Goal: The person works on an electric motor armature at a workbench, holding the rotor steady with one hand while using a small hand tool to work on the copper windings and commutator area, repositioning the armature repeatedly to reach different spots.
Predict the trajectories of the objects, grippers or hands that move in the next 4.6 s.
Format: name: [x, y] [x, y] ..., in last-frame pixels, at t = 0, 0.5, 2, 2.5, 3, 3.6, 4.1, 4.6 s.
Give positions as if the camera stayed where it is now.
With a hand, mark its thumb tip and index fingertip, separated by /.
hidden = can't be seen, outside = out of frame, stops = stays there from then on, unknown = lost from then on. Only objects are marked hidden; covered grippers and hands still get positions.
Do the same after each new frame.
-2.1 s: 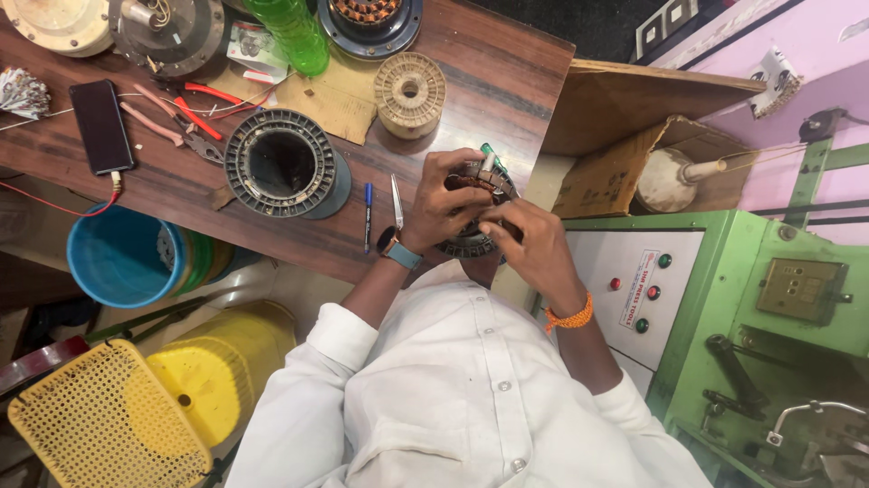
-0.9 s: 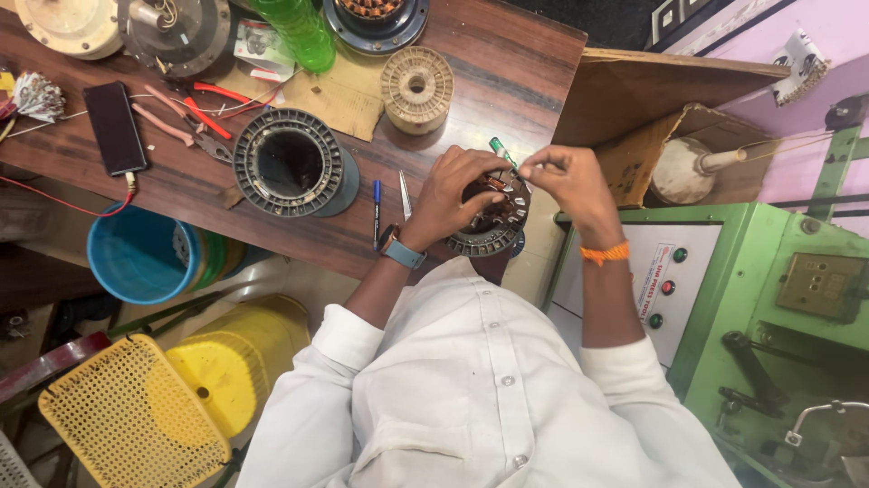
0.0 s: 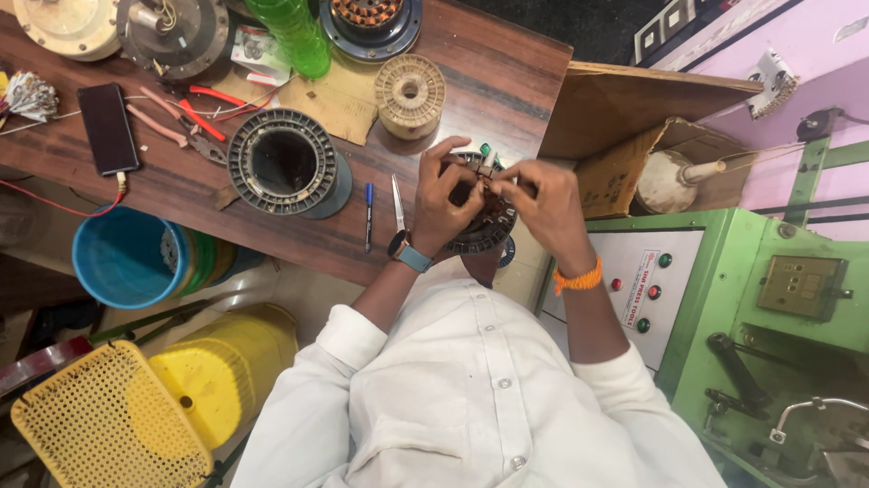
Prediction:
left hand: [478, 190]/[469, 182] [486, 194]/[478, 171] [479, 189]/[466, 174] [488, 203]/[492, 177] [482, 197]/[474, 196] [480, 185]/[470, 169] [493, 195]/[500, 168] [495, 197]/[504, 168]
right hand: [497, 185]/[502, 178] [500, 163]/[503, 160] [489, 151]/[496, 147] [513, 201]/[520, 198] [500, 190]/[503, 188] [495, 163]/[494, 164] [508, 200]/[517, 196] [498, 205]/[502, 197]

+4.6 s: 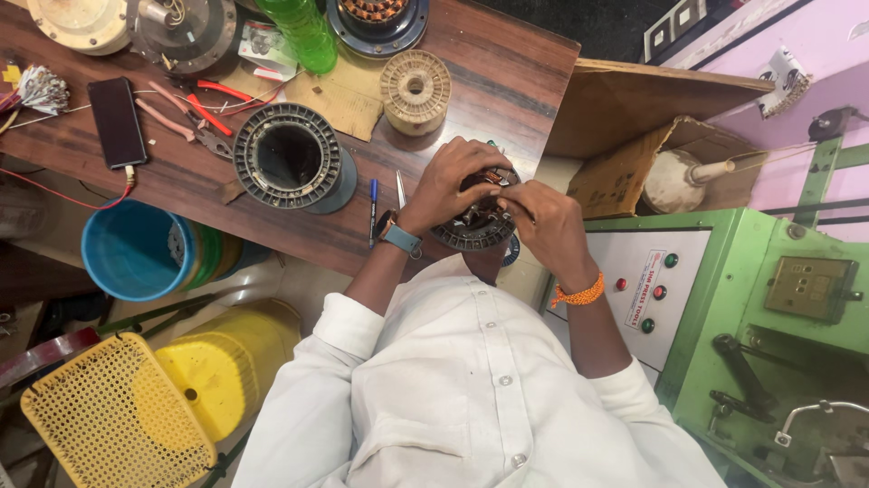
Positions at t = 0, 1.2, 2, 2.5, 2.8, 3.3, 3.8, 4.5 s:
left hand: [498, 194]/[508, 164] [501, 198]/[502, 185] [482, 180]/[474, 175] [498, 198]/[498, 157] [504, 197]/[508, 161] [496, 199]/[500, 170] [493, 195]/[487, 195] [477, 186]/[471, 186]
right hand: [501, 202]/[505, 194] [503, 210]/[511, 201] [493, 151]/[492, 151] [522, 157]/[525, 161] [536, 188]/[532, 184] [495, 206]/[494, 196] [509, 188]/[511, 182] [490, 159]/[496, 156]

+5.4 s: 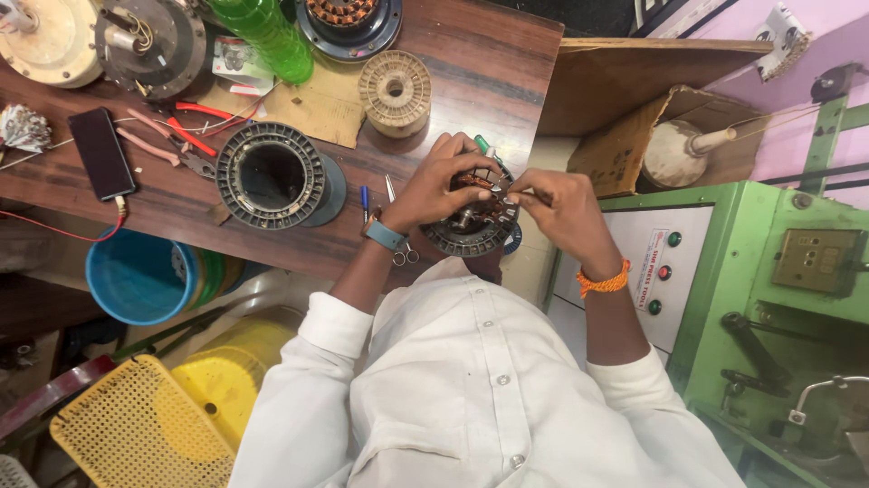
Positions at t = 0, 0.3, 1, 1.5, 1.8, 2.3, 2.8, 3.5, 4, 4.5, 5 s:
left hand: [488, 201]/[497, 171] [487, 202]/[488, 173] [476, 188]/[465, 192] [477, 190]/[475, 161] [477, 190]/[492, 154] [488, 213]/[487, 199] [475, 190]/[465, 192] [483, 192]/[485, 155] [493, 213]/[492, 200] [478, 193]/[470, 193] [485, 207]/[484, 147]
right hand: [513, 196]/[516, 189] [475, 228]/[478, 224] [490, 169]/[492, 167] [488, 158]/[493, 164] [516, 181]/[521, 182] [487, 223]/[493, 213] [489, 161]/[493, 155] [525, 188]/[528, 180] [489, 228]/[494, 217] [497, 161]/[498, 158] [507, 167]/[504, 167]

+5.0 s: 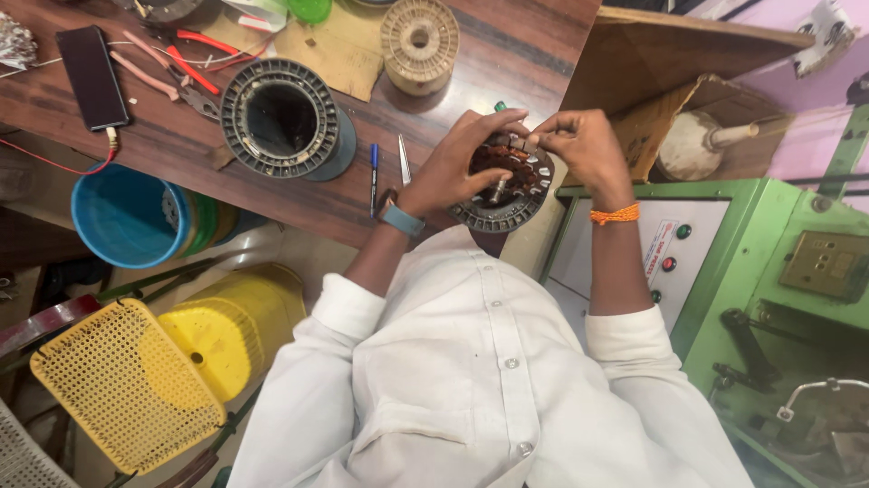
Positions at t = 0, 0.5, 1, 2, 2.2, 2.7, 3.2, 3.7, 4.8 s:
left hand: [509, 175]/[517, 109] [509, 166]/[531, 122] [511, 180]/[516, 171] [517, 170]/[521, 125] [522, 165]/[534, 137] [513, 182]/[521, 173] [512, 162]/[503, 146] [518, 152]/[500, 117] [509, 148]/[503, 137]
right hand: [531, 136]/[528, 136] [541, 162]/[543, 160] [520, 197]/[519, 186] [545, 143]/[546, 145] [554, 162]/[556, 160] [519, 194]/[530, 185] [523, 135]/[526, 133] [520, 124]/[520, 123] [526, 115]/[531, 117]

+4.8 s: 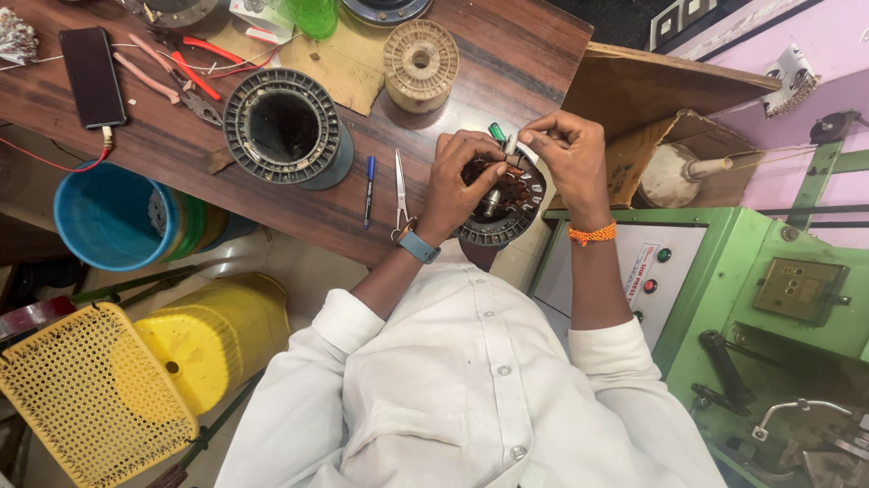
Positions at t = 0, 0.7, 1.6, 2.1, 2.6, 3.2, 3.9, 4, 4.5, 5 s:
left hand: [504, 167]/[498, 156] [505, 169]/[498, 157] [506, 181]/[516, 157] [501, 181]/[489, 177] [502, 175]/[494, 163] [500, 181]/[511, 160] [496, 172]/[484, 173] [498, 170]/[486, 168] [500, 184]/[503, 151] [500, 193]/[496, 184]
right hand: [521, 136]/[525, 138] [518, 137]/[518, 134] [511, 197]/[513, 190] [520, 189]/[522, 182] [509, 146]/[511, 149] [510, 195]/[516, 187] [510, 147]/[511, 146] [507, 145]/[507, 147] [525, 194]/[532, 187] [509, 208]/[517, 199]

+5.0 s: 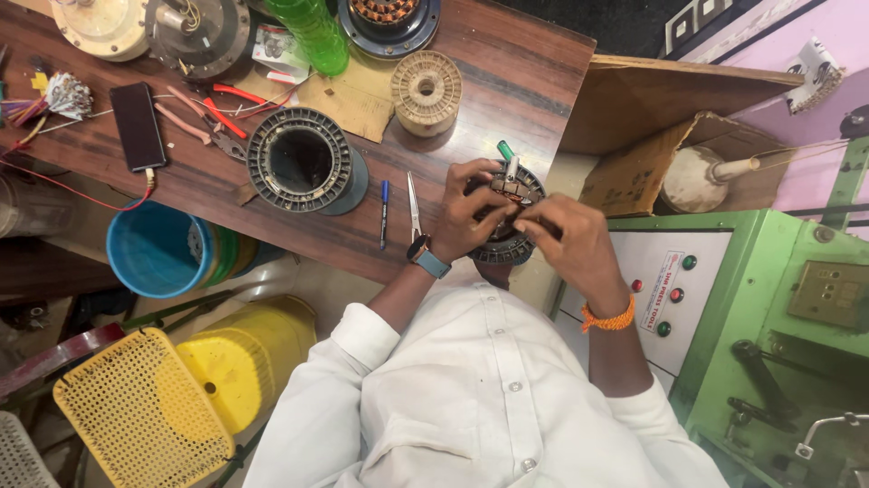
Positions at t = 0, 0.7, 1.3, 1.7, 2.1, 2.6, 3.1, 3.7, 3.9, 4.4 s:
left hand: [512, 210]/[507, 202] [518, 204]/[509, 167] [508, 210]/[515, 191] [505, 193]/[494, 195] [511, 192]/[500, 169] [507, 201]/[517, 184] [511, 199]/[507, 189] [504, 192]/[491, 192] [502, 191]/[492, 190] [515, 198]/[522, 172]
right hand: [519, 225]/[527, 216] [525, 170]/[528, 172] [511, 219]/[516, 211] [522, 172]/[524, 169] [522, 167]/[522, 168] [530, 212]/[531, 202] [516, 207]/[520, 195] [506, 164]/[505, 170] [498, 164]/[499, 166] [543, 186]/[546, 180]

